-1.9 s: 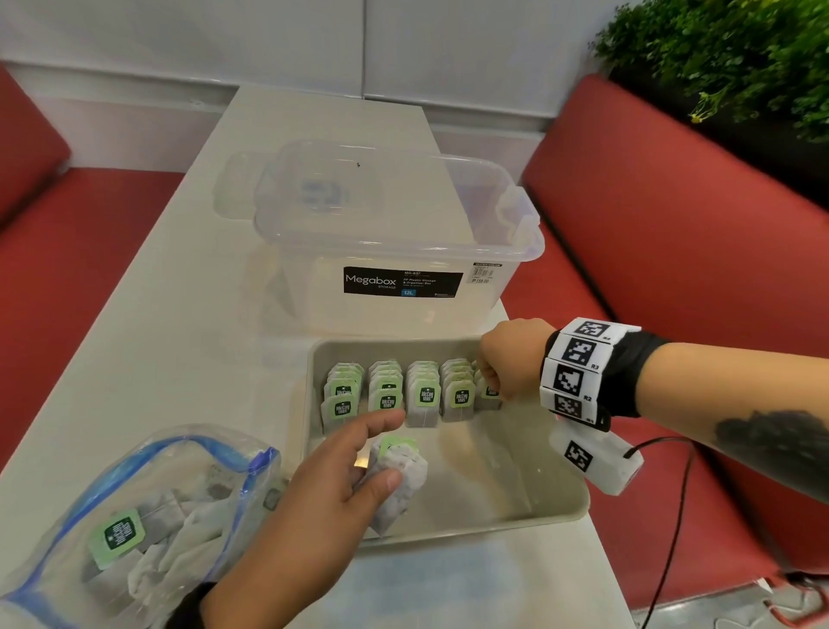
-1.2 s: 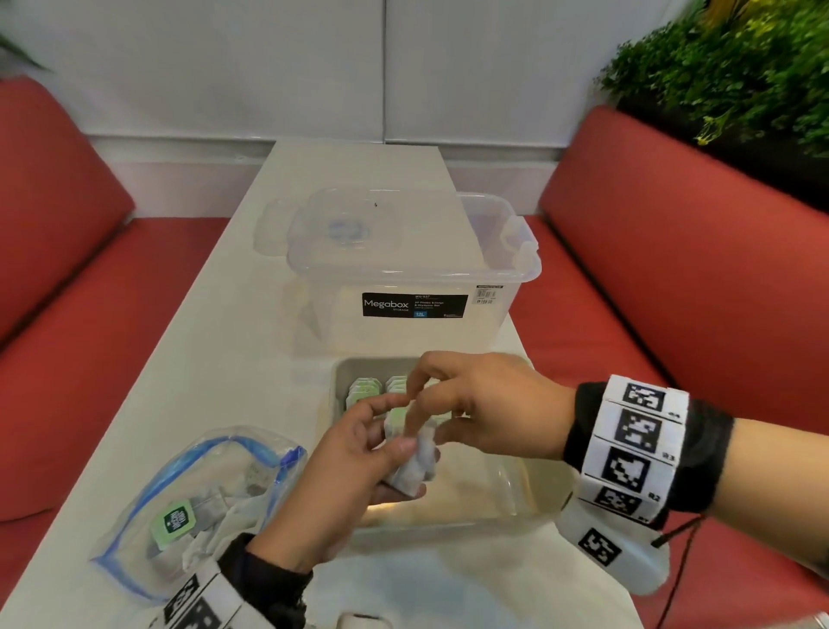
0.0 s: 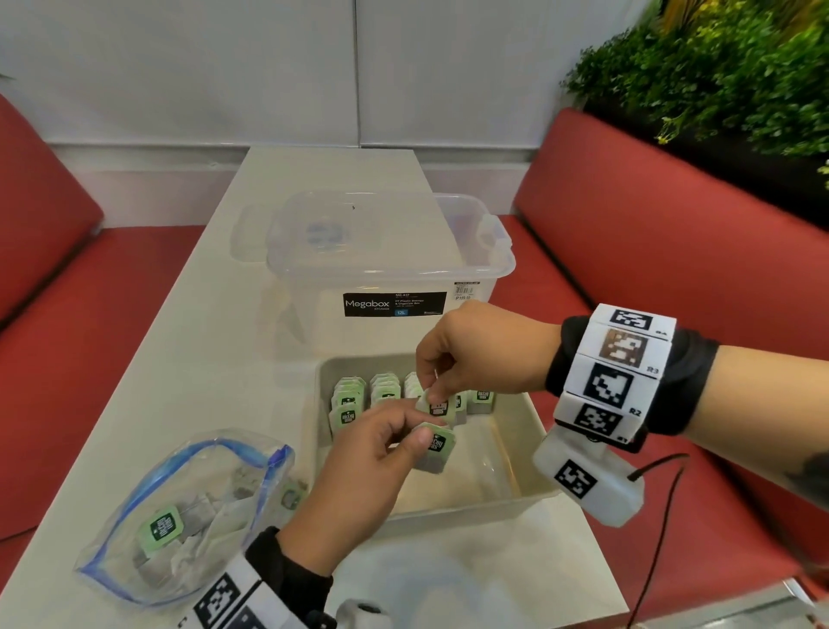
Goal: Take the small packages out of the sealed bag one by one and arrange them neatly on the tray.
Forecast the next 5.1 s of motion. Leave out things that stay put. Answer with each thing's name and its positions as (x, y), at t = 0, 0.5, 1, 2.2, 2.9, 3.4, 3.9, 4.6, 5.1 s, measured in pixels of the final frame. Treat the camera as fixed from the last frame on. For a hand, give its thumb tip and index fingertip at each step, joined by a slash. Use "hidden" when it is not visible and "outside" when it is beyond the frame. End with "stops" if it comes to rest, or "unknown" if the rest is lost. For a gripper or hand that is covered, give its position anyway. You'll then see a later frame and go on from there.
clear zip bag with blue seal: (192, 519) (192, 519) (192, 519) (192, 519) (192, 519) (192, 519) (192, 519) (192, 519) (186, 551)
tea bag with green tag: (437, 411) (483, 399) (482, 400) hidden (482, 404) hidden hidden hidden hidden
tea bag with green tag: (433, 449) (393, 439) (391, 441) (397, 432) (466, 400) (483, 407) stops
left hand: (428, 428)/(445, 434) (389, 433)/(404, 419) (385, 436)/(403, 431) (391, 416)/(381, 397) (387, 451)/(387, 422) (362, 470)/(371, 451) (361, 463)/(366, 443) (192, 467)/(214, 444) (170, 599)/(158, 508)
right hand: (423, 397)/(424, 387) (487, 380)/(480, 382) (479, 374)/(483, 374) (395, 425)/(385, 397) (470, 387)/(464, 378) (490, 387)/(488, 388) (486, 384)/(489, 383) (476, 399)/(479, 394) (204, 514)/(179, 527)

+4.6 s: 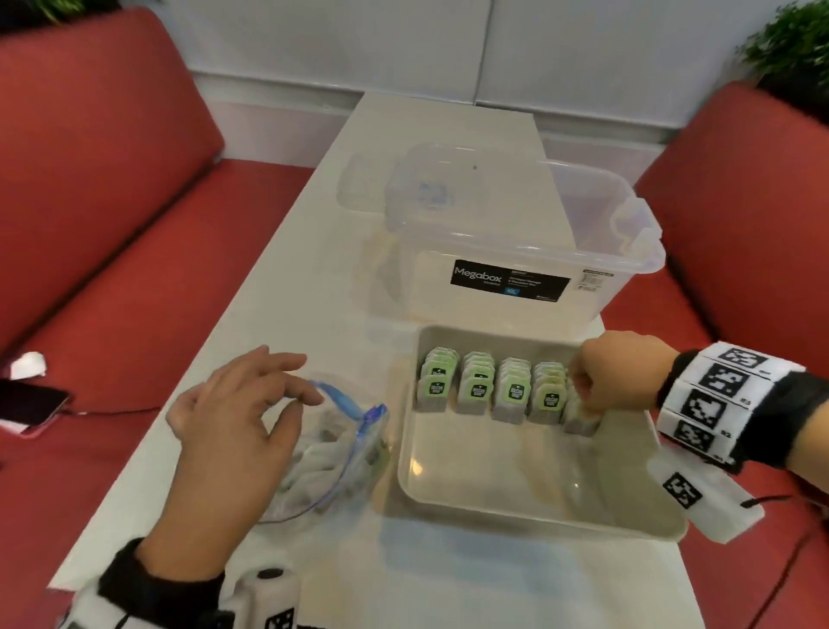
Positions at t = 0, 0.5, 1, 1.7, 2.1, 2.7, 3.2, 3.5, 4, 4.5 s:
clear zip bag with blue seal: (324, 451) (277, 487) (282, 498) (284, 486) (283, 477) stops
tea bag with green tag: hidden hidden hidden (281, 481) (286, 455) (312, 453) (413, 393) (440, 386) (463, 379) (555, 405)
tea bag with green tag: hidden hidden hidden hidden (289, 461) (304, 436) (327, 414) (415, 411) (460, 414) (439, 433)
tea bag with green tag: hidden hidden hidden hidden (292, 471) (304, 446) (332, 428) (422, 432) (463, 437) (441, 454)
tea bag with green tag: hidden hidden hidden hidden (295, 482) (310, 457) (339, 442) (429, 455) (461, 464) (442, 479)
left hand: (299, 406)/(323, 390) (258, 520)/(258, 433) (252, 535)/(257, 442) (257, 497)/(257, 428) (262, 447)/(250, 390) (296, 410)/(339, 410) (319, 402)/(353, 387) (401, 408)/(416, 355) (449, 412)/(473, 392) (438, 425)/(452, 400)
right hand: (583, 405)/(588, 401) (302, 454)/(277, 459) (298, 494)/(290, 481) (299, 456)/(283, 449) (285, 429)/(295, 405) (331, 489)/(305, 478) (407, 352)/(400, 353) (424, 354)/(424, 358) (459, 360)/(459, 360) (562, 392)/(553, 387)

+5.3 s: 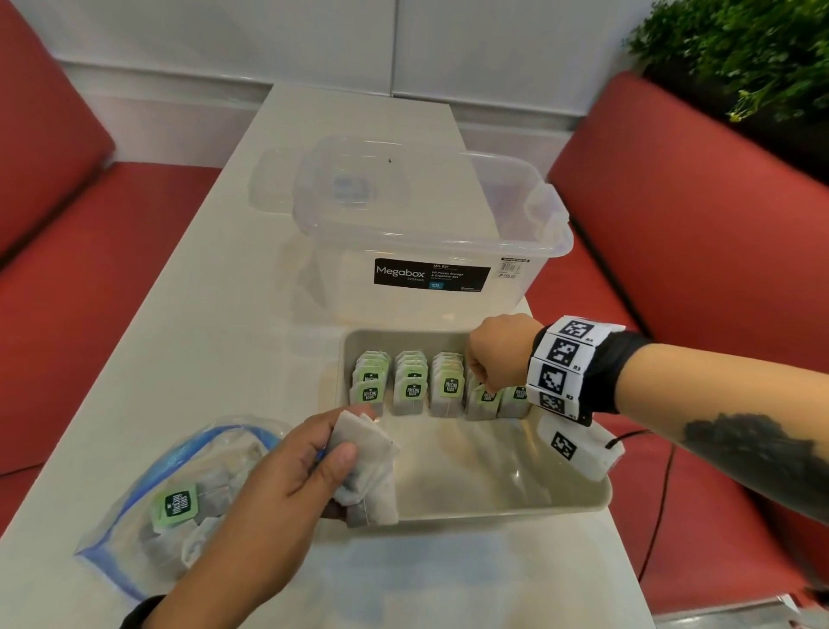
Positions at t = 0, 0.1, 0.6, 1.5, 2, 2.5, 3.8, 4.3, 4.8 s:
tea bag with green tag: (364, 451) (364, 451) (349, 427) (360, 441) (402, 404) (448, 392) (449, 410) stops
tea bag with green tag: (369, 473) (369, 474) (366, 458) (387, 465) (400, 469) (370, 457) (366, 426) (387, 445) (418, 385)
tea bag with green tag: (373, 499) (374, 500) (366, 475) (390, 486) (406, 494) (377, 483) (380, 457) (401, 474) (418, 480)
left hand: (355, 443)/(377, 416) (356, 441)/(374, 419) (339, 413)/(366, 406) (319, 404)/(402, 408) (374, 417)/(412, 416) (375, 435)/(380, 416) (368, 436)/(370, 386) (409, 463)/(404, 395) (419, 498)/(418, 422)
right hand: (488, 380)/(488, 375) (488, 380)/(488, 373) (405, 403)/(393, 400) (380, 464)/(387, 469) (405, 369)/(408, 369) (456, 365)/(448, 361) (415, 358)/(408, 357) (378, 433)/(370, 429) (422, 336)/(391, 331)

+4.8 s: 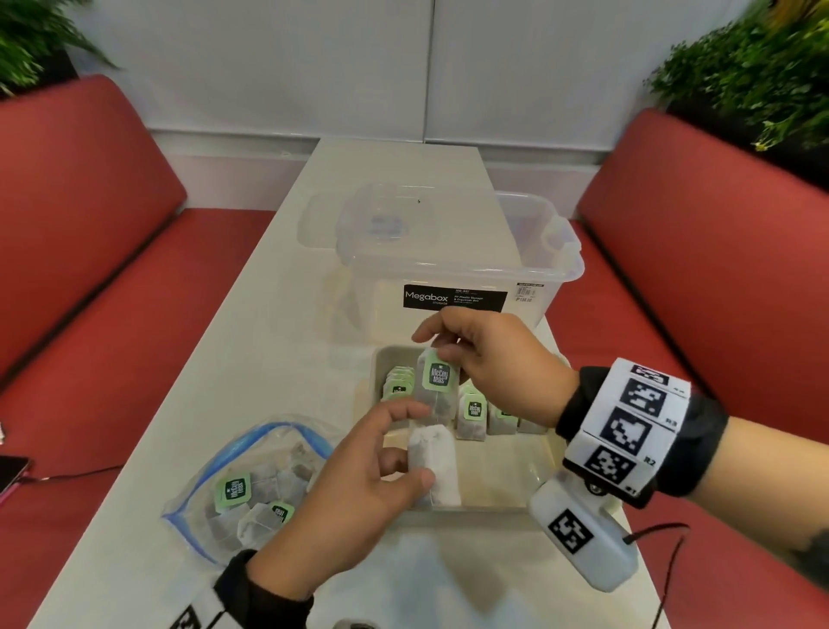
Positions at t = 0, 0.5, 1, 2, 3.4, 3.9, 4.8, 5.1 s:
tea bag with green tag: (435, 385) (427, 382) (434, 395) (432, 411) (433, 417) stops
tea bag with green tag: (434, 464) (419, 458) (404, 452) (360, 448) (383, 411) (385, 411) stops
left hand: (435, 480)/(434, 415) (423, 466)/(442, 415) (405, 462)/(416, 404) (364, 465)/(364, 411) (402, 418)/(397, 390) (381, 408)/(381, 375) (354, 464)/(351, 427) (341, 458)/(334, 423)
right hand: (440, 347)/(414, 341) (426, 384)/(423, 376) (433, 386)/(428, 374) (435, 402)/(434, 403) (403, 400)/(404, 393) (400, 381)/(377, 368) (402, 400)/(397, 402) (398, 392)/(396, 398)

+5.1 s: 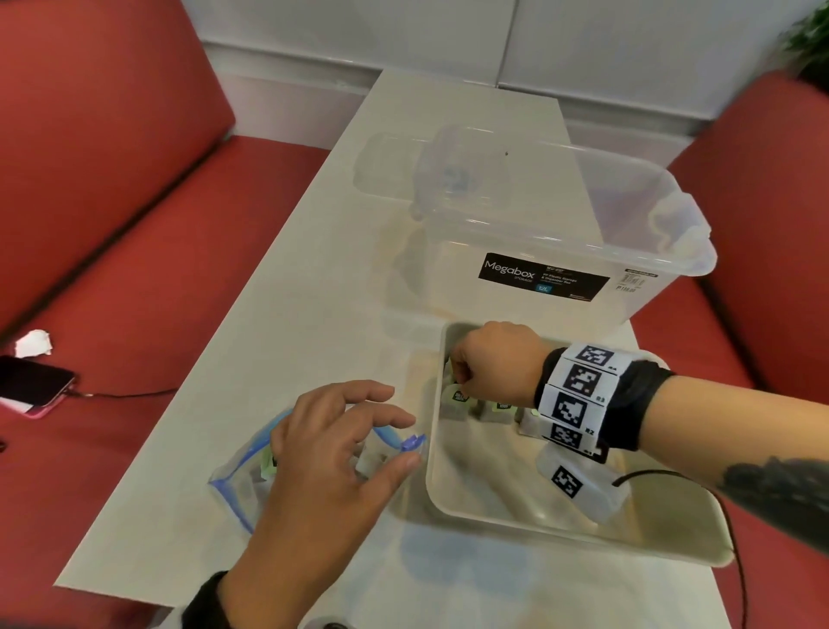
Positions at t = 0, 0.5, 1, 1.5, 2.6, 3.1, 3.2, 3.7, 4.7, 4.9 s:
clear zip bag with blue seal: (304, 467) (304, 467) (312, 488) (304, 493) (313, 494) stops
tea bag with green tag: hidden hidden hidden hidden (342, 437) (342, 416) (358, 411) (423, 381) (466, 410) (461, 410)
tea bag with green tag: hidden hidden hidden hidden (294, 417) (282, 391) (281, 385) (366, 395) (356, 399) (360, 402)
tea bag with green tag: hidden hidden hidden hidden (328, 476) (315, 455) (313, 449) (374, 449) (363, 452) (366, 456)
left hand: (422, 461)/(414, 415) (300, 417)/(310, 390) (270, 509)/(287, 434) (261, 523)/(286, 436) (256, 468)/(268, 425) (306, 425)/(312, 396) (300, 420)/(311, 397) (369, 420)/(383, 392) (356, 427)/(375, 402) (360, 431)/(376, 405)
right hand: (466, 376)/(461, 381) (466, 364)/(472, 363) (309, 479)/(289, 465) (282, 494)/(281, 464) (320, 422)/(336, 434) (325, 390)/(327, 405) (348, 372)/(347, 387) (422, 351)/(419, 350) (467, 398)/(467, 394) (461, 397)/(463, 395)

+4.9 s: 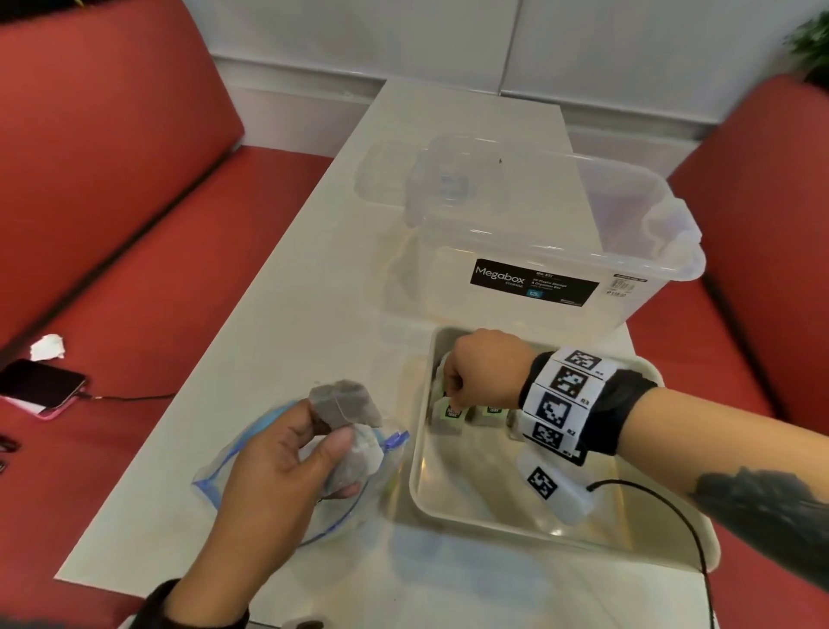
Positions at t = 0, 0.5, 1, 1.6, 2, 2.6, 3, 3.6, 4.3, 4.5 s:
tea bag with green tag: (345, 405) (375, 396) (419, 408) (464, 406) (471, 410) (494, 421) (513, 411) (494, 411) stops
tea bag with green tag: (350, 457) (374, 460) (398, 457) (435, 456) (441, 464) (448, 469) (419, 464) (390, 474) (405, 454) (411, 439)
left hand: (345, 433)/(360, 408) (370, 434)/(379, 416) (399, 422)/(408, 394) (444, 425)/(480, 392) (448, 433)/(483, 405) (455, 439)/(489, 419) (423, 438)/(453, 425) (394, 449)/(416, 419) (402, 447)/(420, 405) (400, 419)/(413, 375)
right hand: (451, 401)/(453, 399) (443, 373)/(447, 374) (420, 377)/(419, 369) (480, 369)/(460, 320) (471, 388)/(447, 327) (498, 363)/(452, 365) (508, 377)/(496, 369) (506, 393)/(494, 395) (497, 375)/(489, 365) (463, 429)/(447, 405)

